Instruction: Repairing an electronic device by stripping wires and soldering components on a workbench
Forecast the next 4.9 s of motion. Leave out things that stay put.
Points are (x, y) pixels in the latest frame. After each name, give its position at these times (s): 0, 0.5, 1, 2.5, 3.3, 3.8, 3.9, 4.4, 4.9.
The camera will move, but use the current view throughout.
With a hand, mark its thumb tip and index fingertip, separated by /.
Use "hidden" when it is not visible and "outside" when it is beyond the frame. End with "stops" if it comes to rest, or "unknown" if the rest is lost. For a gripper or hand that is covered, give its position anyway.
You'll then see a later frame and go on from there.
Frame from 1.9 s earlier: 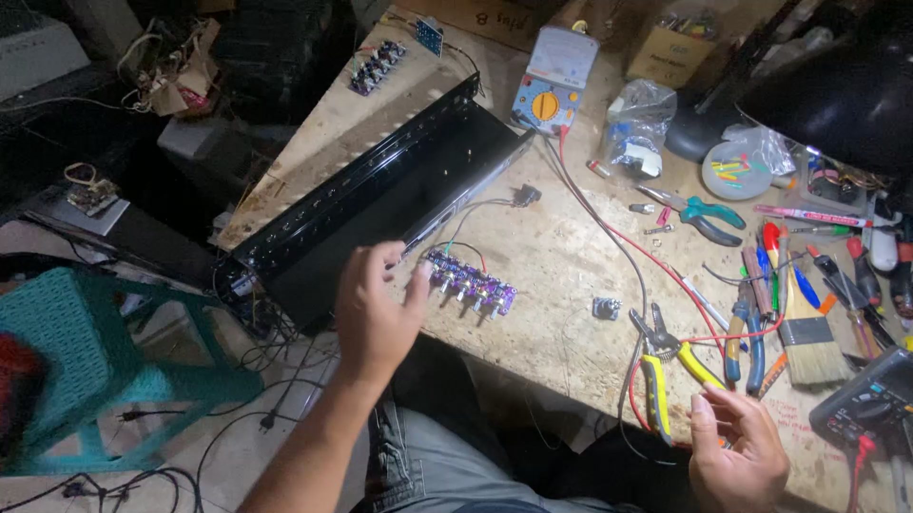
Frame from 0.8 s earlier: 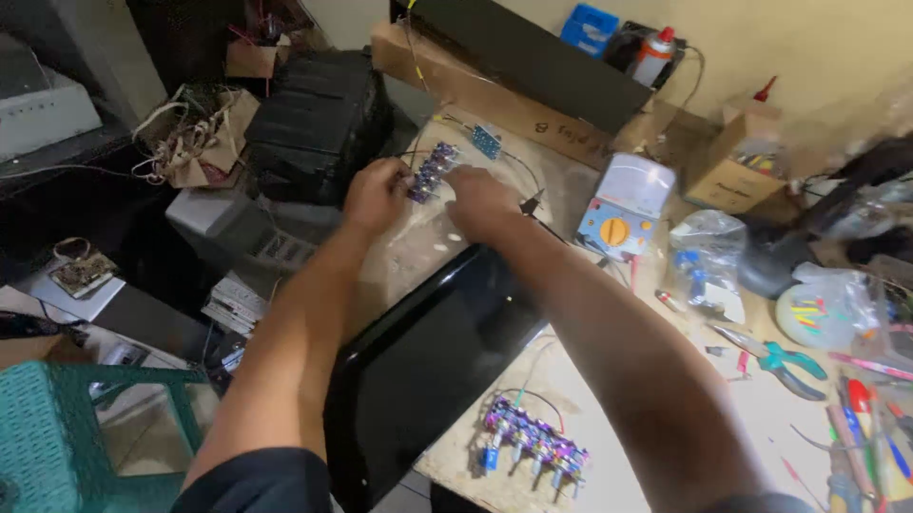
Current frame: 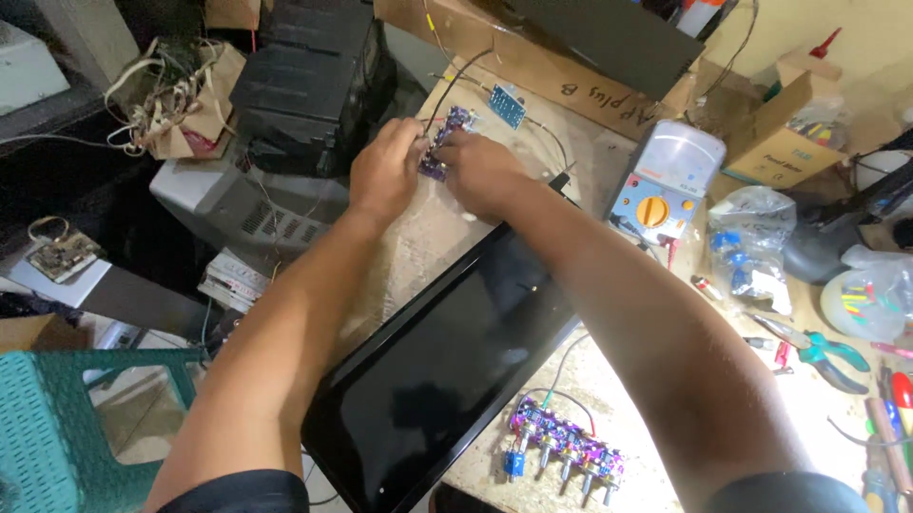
short black wire with white connector: (451, 86) hidden hidden outside outside outside outside outside outside
left hand: (426, 143)/(422, 133) (422, 158)/(427, 144) outside outside outside outside outside outside outside
right hand: (459, 169)/(451, 168) (673, 428)/(672, 413) outside outside outside outside outside outside outside

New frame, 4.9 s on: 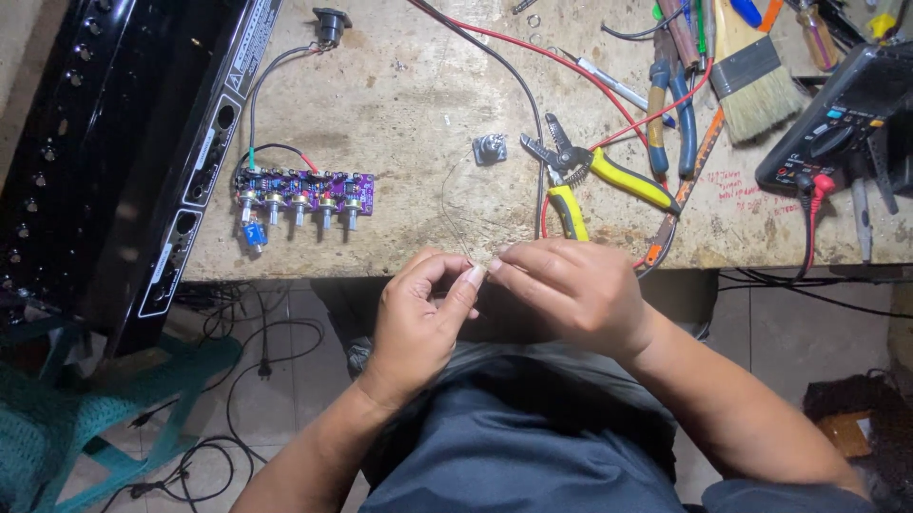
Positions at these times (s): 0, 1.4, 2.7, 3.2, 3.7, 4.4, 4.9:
short black wire with white connector: (472, 265) (445, 235) (465, 283) stops
small coil of solder wire: (489, 148) (486, 126) (495, 131) stops
left hand: (477, 272)/(479, 277) (444, 154)/(452, 157) (482, 176)/(483, 176) (487, 175)/(480, 177) (472, 168)/(467, 174) stops
right hand: (507, 278)/(497, 271) (488, 157)/(491, 138) outside outside unknown

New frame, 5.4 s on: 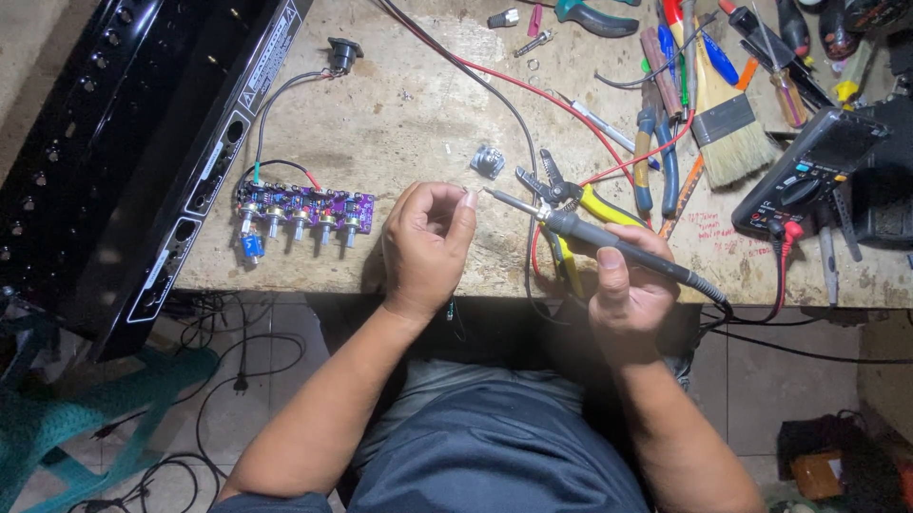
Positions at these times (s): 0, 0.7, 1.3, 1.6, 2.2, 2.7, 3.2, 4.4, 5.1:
short black wire with white connector: (451, 304) (447, 306) (447, 307) (452, 301) (444, 264) (447, 260) (447, 274) (420, 253) (440, 245)
soldering iron: (589, 232) (588, 231) (591, 231) (603, 226) (610, 224) (612, 217) (617, 222) outside outside
left hand: (467, 196)/(462, 203) (469, 198)/(462, 205) (470, 198)/(462, 203) (464, 193)/(459, 198) (459, 198)/(456, 191) (461, 189)/(456, 183) (464, 191)/(459, 179) (409, 178)/(410, 171) (439, 148)/(439, 134)
right hand: (609, 249)/(615, 230) (607, 247)/(614, 229) (611, 249)/(617, 230) (624, 241)/(629, 225) (626, 238)/(630, 219) (632, 241)/(639, 220) (640, 248)/(649, 228) outside (739, 90)/(755, 63)

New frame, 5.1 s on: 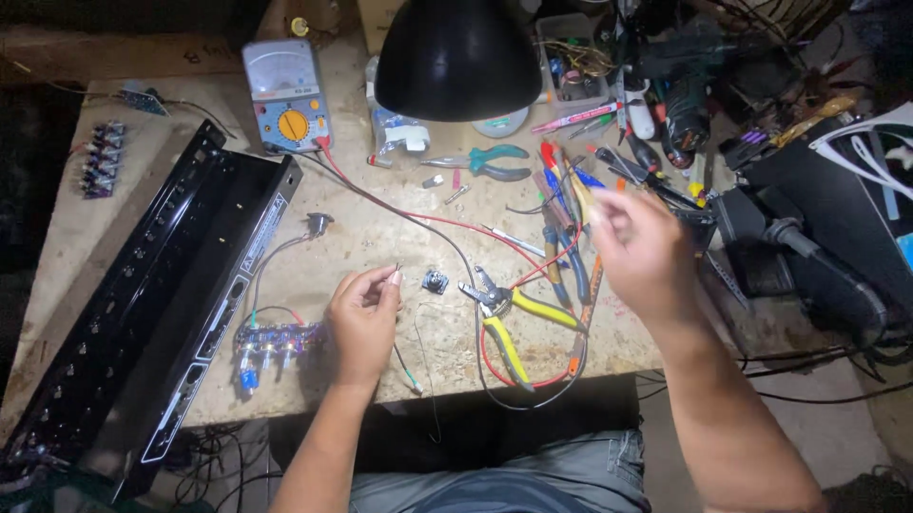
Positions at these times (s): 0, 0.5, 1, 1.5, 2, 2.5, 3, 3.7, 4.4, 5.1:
short black wire with white connector: (398, 352) (367, 322) (390, 344) stops
clear bag of colored heat-shrink tubes: hidden hidden (485, 145) (463, 190) (458, 204) (456, 200) (476, 218) (465, 229) stops
left hand: (394, 278)/(392, 268) (385, 257)/(382, 242) (426, 224)/(385, 202) (481, 203)/(436, 172) (485, 222)/(456, 195) (471, 213)/(452, 199) (477, 214)/(470, 212) (467, 218)/(468, 214) (485, 213)/(485, 208) (489, 212)/(479, 202)
right hand: (591, 211)/(595, 194) (520, 82)/(524, 92) (525, 141)/(524, 148) (500, 180)/(494, 190) (491, 184)/(482, 183) (475, 216)/(478, 181) (480, 199)/(492, 177) (473, 225)/(476, 216) (483, 209)/(478, 179) (493, 190)/(489, 180)

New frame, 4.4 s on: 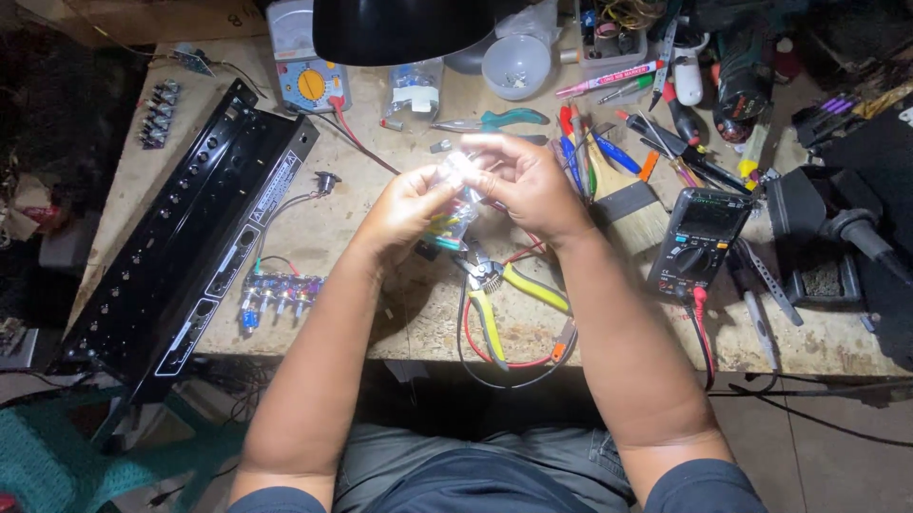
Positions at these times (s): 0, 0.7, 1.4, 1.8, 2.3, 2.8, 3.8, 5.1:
clear bag of colored heat-shrink tubes: (454, 204) (451, 199) (520, 62) (512, 71) stops
green heat-shrink tube: hidden hidden (537, 110) (470, 164) (375, 220) (363, 361) (379, 288) (475, 262)
yellow-handled wire stripper: (484, 276) (484, 276) (484, 276) (484, 276) (488, 274) (382, 367) (406, 333) (482, 294)
left hand: (467, 179)/(472, 174) (473, 178)/(467, 167) (498, 50)/(476, 50) (458, 168)/(462, 154) (367, 229)/(358, 223) (350, 367)/(359, 356) (370, 307)/(362, 295) (468, 277)/(439, 259)
right hand: (462, 174)/(461, 142) (475, 155)/(475, 143) (555, 119)/(553, 108) (479, 181)/(490, 156) (480, 344)/(511, 315) (404, 453)/(425, 420) (435, 393)/(439, 370) (498, 330)/(497, 320)

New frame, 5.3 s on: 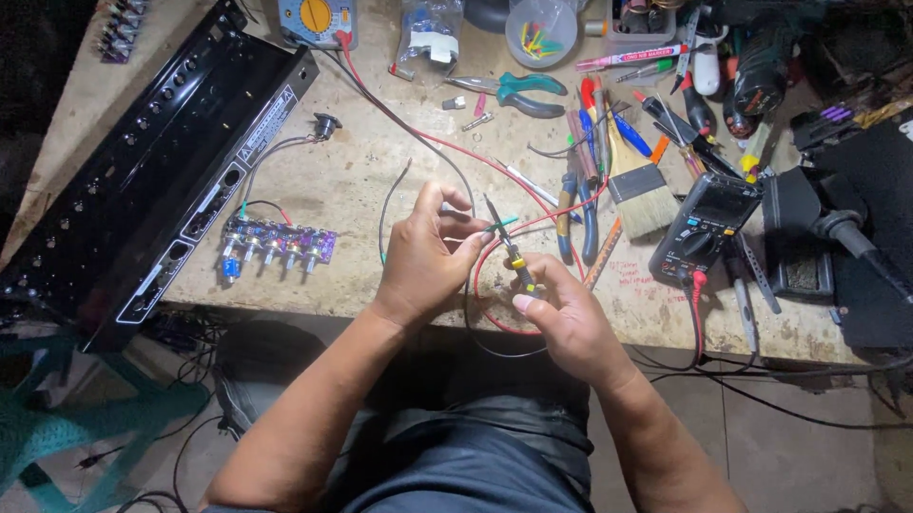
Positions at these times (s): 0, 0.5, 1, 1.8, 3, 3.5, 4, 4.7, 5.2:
short black wire with white connector: (387, 202) (387, 202) (387, 202) (387, 202) (387, 202) (374, 261) (386, 189) (381, 231) (374, 233)
green heat-shrink tube: (502, 224) (500, 226) (508, 227) (517, 219) (445, 234) (423, 171) (442, 160) stops
yellow-handled wire stripper: (514, 256) (511, 256) (515, 253) (522, 244) (537, 187) stops
left hand: (489, 238)/(465, 209) (487, 237)/(459, 204) (491, 236)/(467, 198) (503, 226)/(505, 213) (438, 232)/(446, 235) (415, 173)/(425, 176) (408, 183)/(398, 173) (414, 163)/(421, 161) (414, 165)/(416, 157)
right hand: (519, 296)/(523, 292) (515, 297)/(521, 297) (521, 291)/(517, 285) (530, 291)/(521, 245) (454, 259)/(443, 225) (425, 182)/(421, 164) (448, 155)/(447, 149) (446, 159)/(446, 148) (443, 162)/(445, 151)

